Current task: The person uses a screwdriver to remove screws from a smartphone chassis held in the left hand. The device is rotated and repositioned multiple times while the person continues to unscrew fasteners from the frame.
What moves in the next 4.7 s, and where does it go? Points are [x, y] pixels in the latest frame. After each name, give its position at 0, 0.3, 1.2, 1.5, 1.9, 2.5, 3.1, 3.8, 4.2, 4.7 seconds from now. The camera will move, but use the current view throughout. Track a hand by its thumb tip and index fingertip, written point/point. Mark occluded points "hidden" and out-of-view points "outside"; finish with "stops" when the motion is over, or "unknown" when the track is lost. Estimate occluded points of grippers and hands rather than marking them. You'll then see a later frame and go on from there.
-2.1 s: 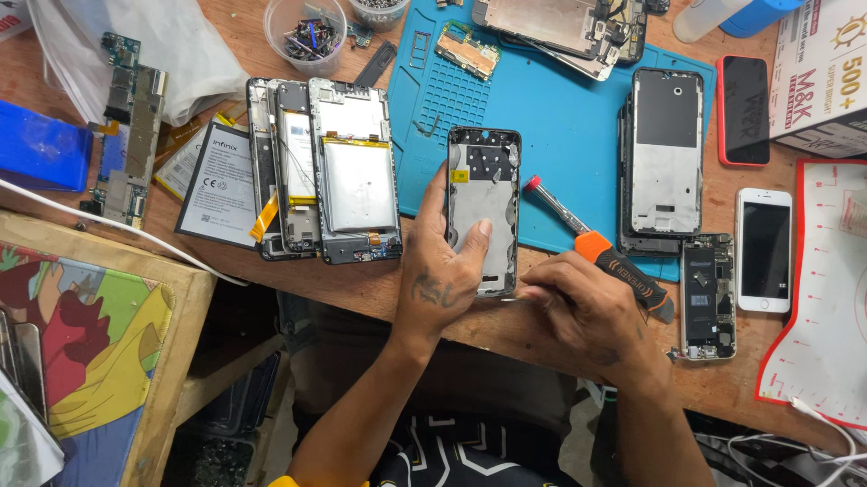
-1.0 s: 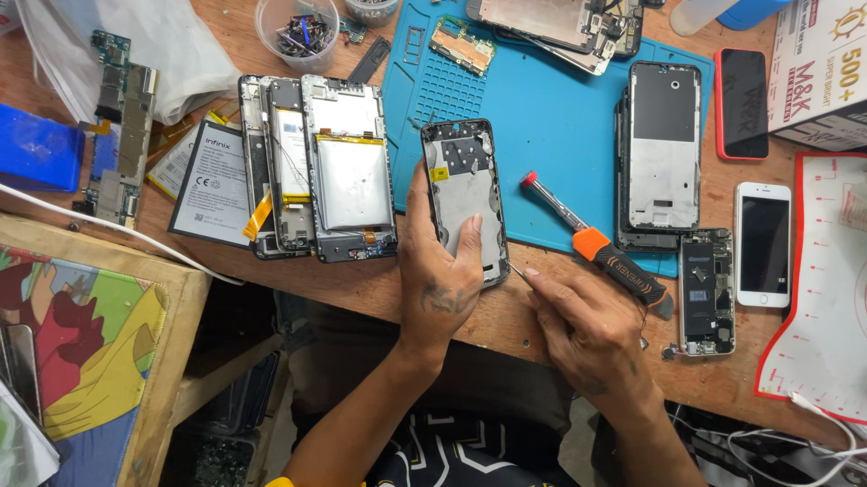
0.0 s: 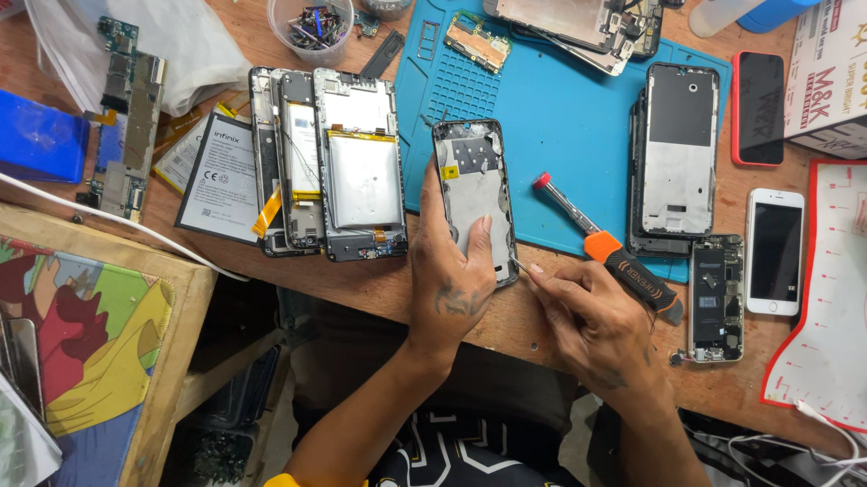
metal tweezers: [538, 280] [535, 281] [536, 286] [535, 298] [531, 292] [537, 288] [537, 281] [532, 281] [530, 275] [535, 267]
left hand: [486, 220]/[434, 159] [486, 220]/[432, 158] [483, 223]/[429, 161] [480, 222]/[438, 168] [481, 224]/[437, 170] [479, 221]/[436, 166] [477, 217]/[444, 160] [473, 227]/[426, 168] [475, 227]/[419, 173] [473, 226]/[420, 171]
right hand: [539, 297]/[530, 270] [538, 301]/[529, 274] [528, 293]/[523, 274] [525, 309]/[528, 275] [523, 303]/[517, 279] [525, 300]/[525, 263] [533, 293]/[532, 266] [532, 300]/[526, 260] [534, 294]/[525, 258] [547, 284]/[523, 244]

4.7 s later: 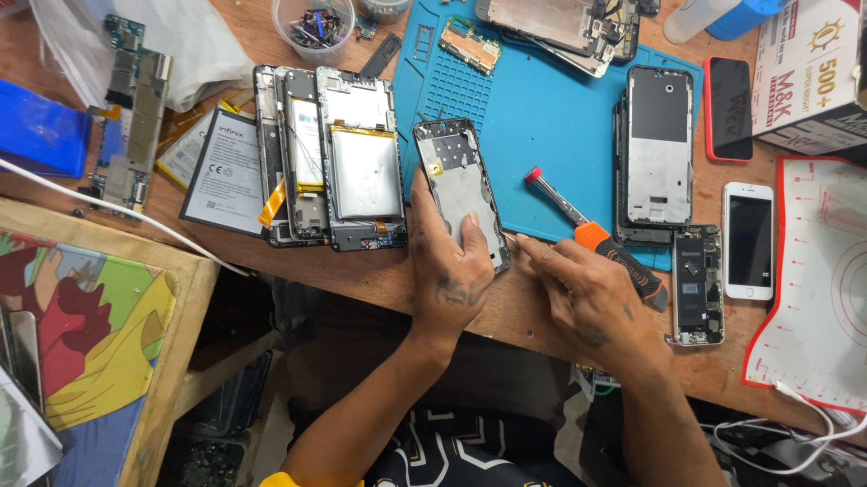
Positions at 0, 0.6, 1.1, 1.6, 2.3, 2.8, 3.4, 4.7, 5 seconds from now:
smartphone chassis with yellow stickers: [461, 200] [466, 198] [472, 199] [470, 199] [464, 198] [462, 197] [467, 197] [494, 211] [493, 211]
metal tweezers: [530, 256] [534, 264] [540, 278] [532, 281] [522, 273] [525, 260] [537, 247] [555, 259] [552, 257]
left hand: [471, 215]/[419, 163] [471, 216]/[448, 165] [475, 218]/[446, 163] [477, 220]/[440, 161] [478, 233]/[427, 176] [477, 233]/[423, 179] [479, 230]/[432, 172] [489, 238]/[476, 165] [490, 237]/[476, 165]
right hand: [541, 272]/[518, 234] [533, 272]/[533, 261] [535, 287]/[533, 259] [530, 299]/[524, 266] [523, 287]/[519, 261] [526, 275]/[515, 244] [525, 253]/[529, 227] [550, 269]/[549, 252] [552, 263]/[535, 240]

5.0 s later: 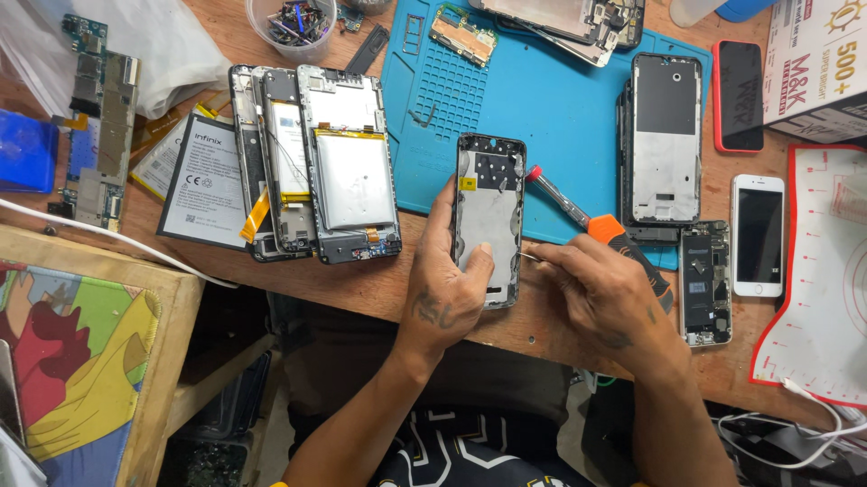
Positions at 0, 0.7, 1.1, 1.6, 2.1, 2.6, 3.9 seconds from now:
smartphone chassis with yellow stickers: [488, 221] [485, 220] [486, 223] [482, 222] [477, 218] [471, 221] [460, 201]
metal tweezers: [550, 264] [549, 262] [564, 273] [567, 259] [576, 244] [595, 151] hidden
left hand: [484, 249]/[468, 172] [485, 246]/[463, 170] [486, 250]/[464, 174] [481, 248]/[460, 172] [479, 244]/[449, 172] [469, 238]/[460, 194] [459, 222]/[437, 183]
right hand: [550, 269]/[532, 246] [540, 263]/[537, 254] [556, 278]/[548, 265] [541, 280]/[545, 254] [579, 247]/[565, 245] [568, 149]/[575, 139] outside

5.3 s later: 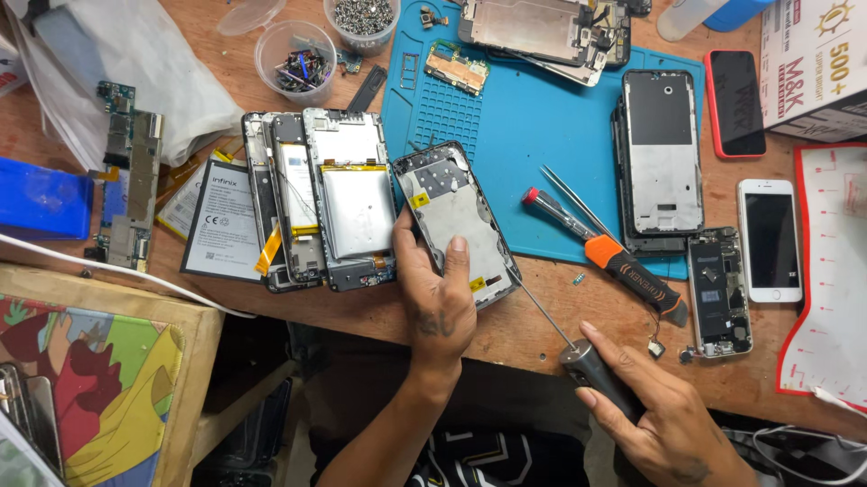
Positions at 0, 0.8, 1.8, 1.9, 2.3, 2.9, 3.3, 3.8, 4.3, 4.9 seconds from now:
smartphone chassis with yellow stickers: [457, 225] [453, 225] [459, 181] [461, 177] [463, 184] stops
black electric screwdriver with thin shaft: [600, 380] [593, 377] [586, 318] [589, 314] [585, 311] [580, 306] stops
left hand: [457, 241]/[427, 197] [452, 239]/[423, 193] [474, 188]/[453, 149] [479, 193]/[460, 153] [479, 199]/[463, 154] [487, 199]/[465, 157] stops
right hand: [583, 398]/[588, 321] [574, 390]/[581, 314] [564, 330]/[577, 253] [563, 327]/[578, 251] [559, 322]/[578, 246] [556, 319]/[575, 246] stops

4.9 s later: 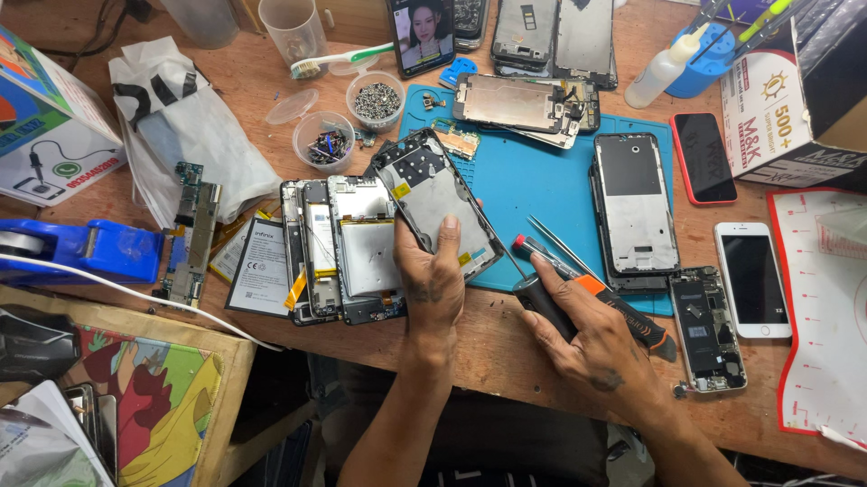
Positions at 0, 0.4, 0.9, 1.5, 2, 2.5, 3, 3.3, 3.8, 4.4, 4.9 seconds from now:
smartphone chassis with yellow stickers: [439, 206] [425, 206] [414, 208] [420, 213] [411, 211] [416, 215] [413, 212] stops
left hand: [452, 218]/[440, 189] [440, 219]/[430, 188] [432, 221]/[404, 186] [437, 224]/[415, 189] [428, 225]/[399, 187] stops

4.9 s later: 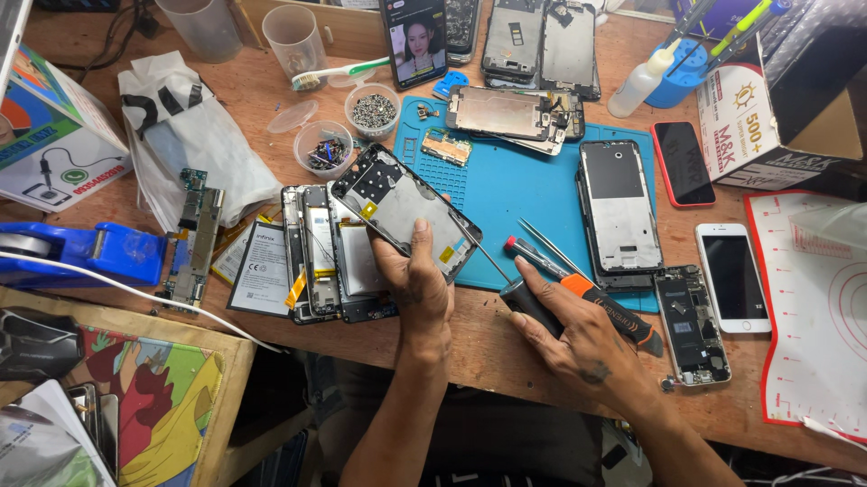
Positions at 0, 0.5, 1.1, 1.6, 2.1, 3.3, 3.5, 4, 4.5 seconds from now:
smartphone chassis with yellow stickers: [406, 211] [403, 211] [402, 212] [400, 210] [394, 212] [418, 210] [425, 211] [449, 215] [463, 217]
black electric screwdriver with thin shaft: [531, 308] [532, 307] [533, 307] [534, 309] [533, 310] [536, 307] [537, 305] [538, 296] [544, 289]
left hand: [422, 226]/[400, 192] [421, 225]/[399, 191] [417, 226]/[399, 195] [415, 220]/[393, 192] [410, 220]/[389, 193] [429, 221]/[409, 190] [437, 223]/[423, 193] [458, 228]/[444, 198] [472, 233]/[456, 197]
right hand: [512, 320]/[519, 255] [512, 321]/[518, 254] [513, 319]/[521, 256] [513, 321]/[521, 259] [514, 323]/[519, 259] [517, 318]/[524, 258] [517, 314]/[524, 252] [519, 306]/[533, 246] [523, 297]/[540, 238]

